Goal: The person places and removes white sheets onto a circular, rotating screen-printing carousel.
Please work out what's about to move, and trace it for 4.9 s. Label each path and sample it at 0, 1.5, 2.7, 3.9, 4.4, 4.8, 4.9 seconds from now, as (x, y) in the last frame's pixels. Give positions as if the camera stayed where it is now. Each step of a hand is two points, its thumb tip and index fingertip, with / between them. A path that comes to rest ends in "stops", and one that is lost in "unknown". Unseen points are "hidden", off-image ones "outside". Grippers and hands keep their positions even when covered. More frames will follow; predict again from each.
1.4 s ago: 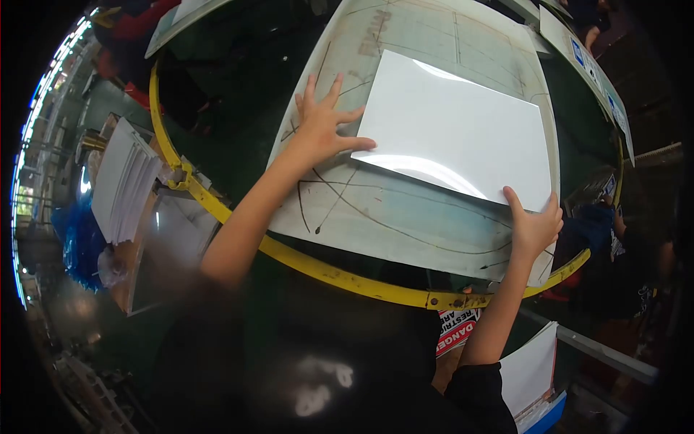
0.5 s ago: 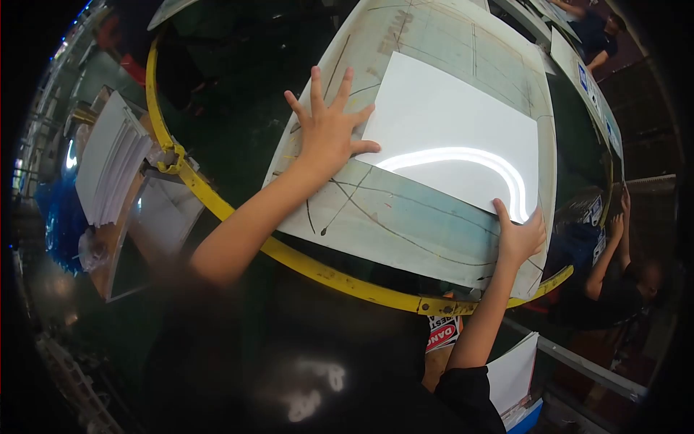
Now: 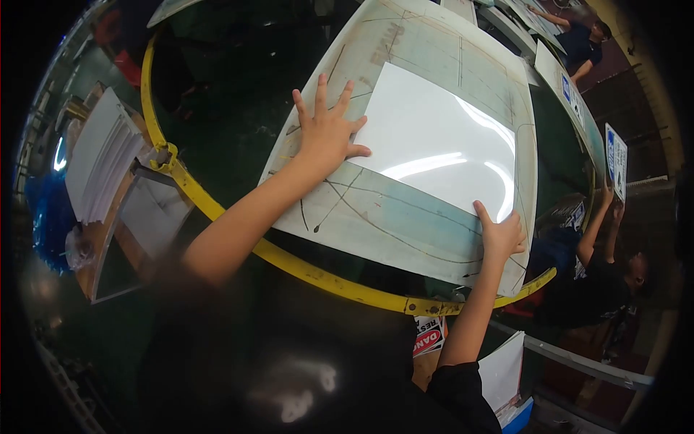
white glossy sheet: (442, 139) outside stops
white glossy sheet: (501, 371) (500, 386) outside (555, 258) (461, 160) (447, 145) (444, 148)
left hand: (367, 155)/(364, 124) outside (397, 300)/(371, 288) (482, 298)/(482, 250) (384, 140)/(380, 106) (369, 151)/(368, 105) (367, 152)/(367, 106)
right hand: (477, 206)/(511, 214) (461, 390)/(484, 379) outside (516, 345)/(558, 309) (505, 200)/(537, 196) (491, 189)/(527, 182) (489, 191)/(524, 183)

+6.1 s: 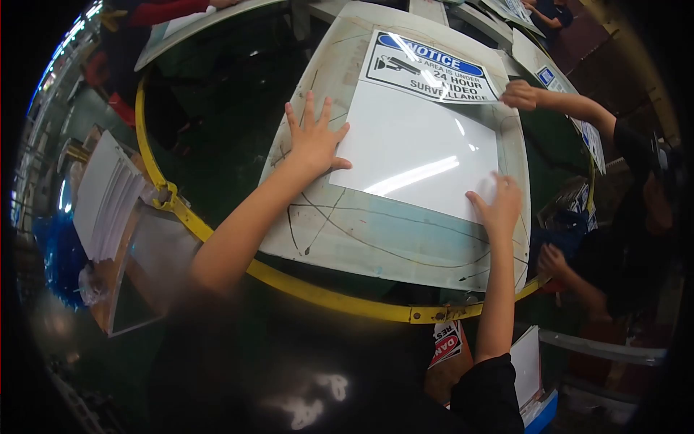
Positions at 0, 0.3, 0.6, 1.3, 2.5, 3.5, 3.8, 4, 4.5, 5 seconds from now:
white glossy sheet: (418, 150) (417, 151) (362, 84) outside stops
white glossy sheet: (526, 365) (526, 365) (526, 365) (517, 383) (536, 312) (480, 251) (471, 184) (445, 149) (425, 153) (418, 153)
right hand: (472, 195)/(494, 176) (469, 201)/(481, 185) (478, 242)/(491, 220) (475, 397)/(500, 382) (460, 392)/(483, 365) (502, 315)/(542, 298) (510, 251)/(549, 239) (492, 213)/(533, 203) (475, 208)/(515, 195) (471, 208)/(509, 193)

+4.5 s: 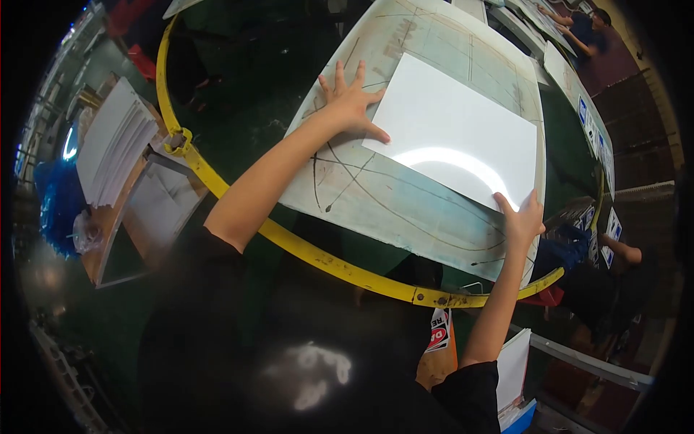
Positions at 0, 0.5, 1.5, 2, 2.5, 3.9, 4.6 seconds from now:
white glossy sheet: (513, 369) (513, 369) (513, 369) (513, 369) (513, 369) (511, 388) (512, 385)
left hand: (383, 147)/(382, 94) (382, 144)/(381, 93) (386, 128)/(421, 116) (343, 271)/(352, 269) (319, 239)/(315, 230) (367, 399)/(383, 392) (370, 380)/(393, 374)
right hand: (497, 196)/(534, 192) (492, 195)/(528, 189) (497, 202)/(508, 186) (467, 274)/(473, 276) (463, 269)/(470, 269) (468, 389)/(488, 375) (476, 381)/(485, 360)

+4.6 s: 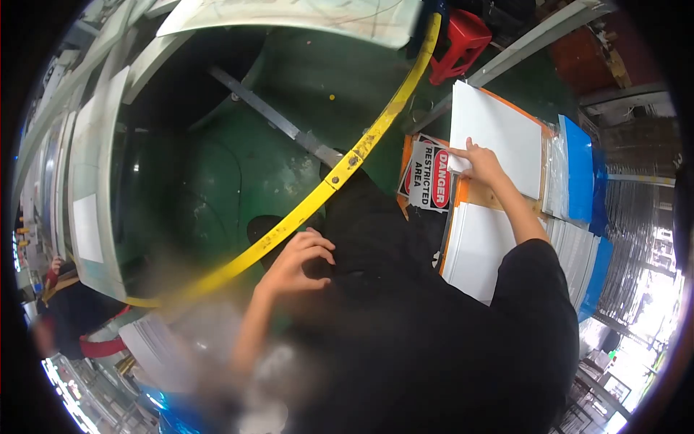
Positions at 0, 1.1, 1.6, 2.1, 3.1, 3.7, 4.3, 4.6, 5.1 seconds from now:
white glossy sheet: (497, 136) (125, 86) (176, 114) (175, 113) (184, 118) (68, 225) stops
left hand: (325, 282)/(328, 263) (346, 210)/(341, 124) (167, 193)/(157, 171) (180, 172)/(158, 161) (184, 176)/(163, 168) (192, 207)/(173, 187) (335, 380)/(332, 378) (342, 385)/(339, 384) (324, 372)/(323, 371)
right hand: (468, 167)/(449, 147) (382, 245)/(392, 203) (294, 55)/(315, 30) (241, 64)/(258, 34) (256, 69)/(268, 42) (294, 121)/(267, 97) (467, 310)/(464, 304) (470, 319)/(466, 315) (471, 312)/(468, 304)

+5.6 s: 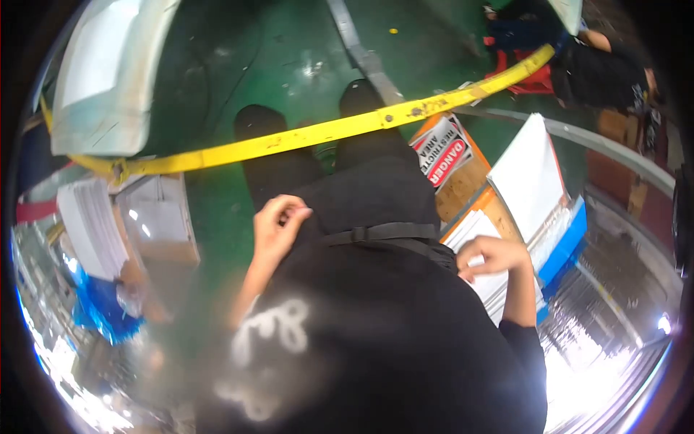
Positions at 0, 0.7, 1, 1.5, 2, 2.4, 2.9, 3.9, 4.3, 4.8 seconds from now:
white glossy sheet: (527, 177) (536, 177) (531, 176) (556, 145) outside outside outside outside outside outside
left hand: (307, 211)/(301, 209) (391, 166)/(393, 166) (405, 133)/(407, 126) (445, 256)/(456, 151) (207, 76)/(201, 51) (225, 8)/outside (226, 14)/outside stops
right hand: (467, 280)/(469, 279) (504, 191)/(516, 166) (517, 198)/(528, 177) (499, 231)/(499, 213) (487, 37)/(544, 5) outside outside outside outside outside

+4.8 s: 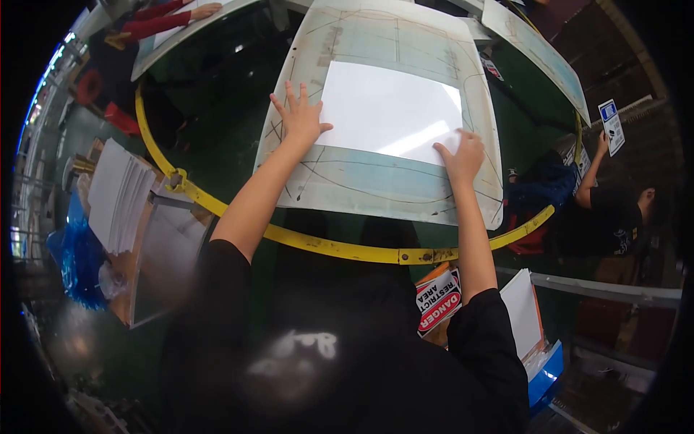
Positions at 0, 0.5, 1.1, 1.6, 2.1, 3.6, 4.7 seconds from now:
white glossy sheet: (520, 315) (520, 315) (518, 330) (529, 332) (469, 198) (375, 108) (378, 153)
left hand: (329, 128)/(320, 105) (332, 269)/(337, 262) (361, 265)/(370, 259) (442, 349)/(458, 327) (415, 249)/(419, 208) (328, 134)/(317, 109) (348, 265)/(352, 254)
right hand: (439, 148)/(461, 136) (474, 280)/(491, 256) (481, 334)/(495, 317) (517, 374)/(523, 365) (433, 281)/(432, 268) (442, 151)/(469, 133) (431, 267)/(433, 246)

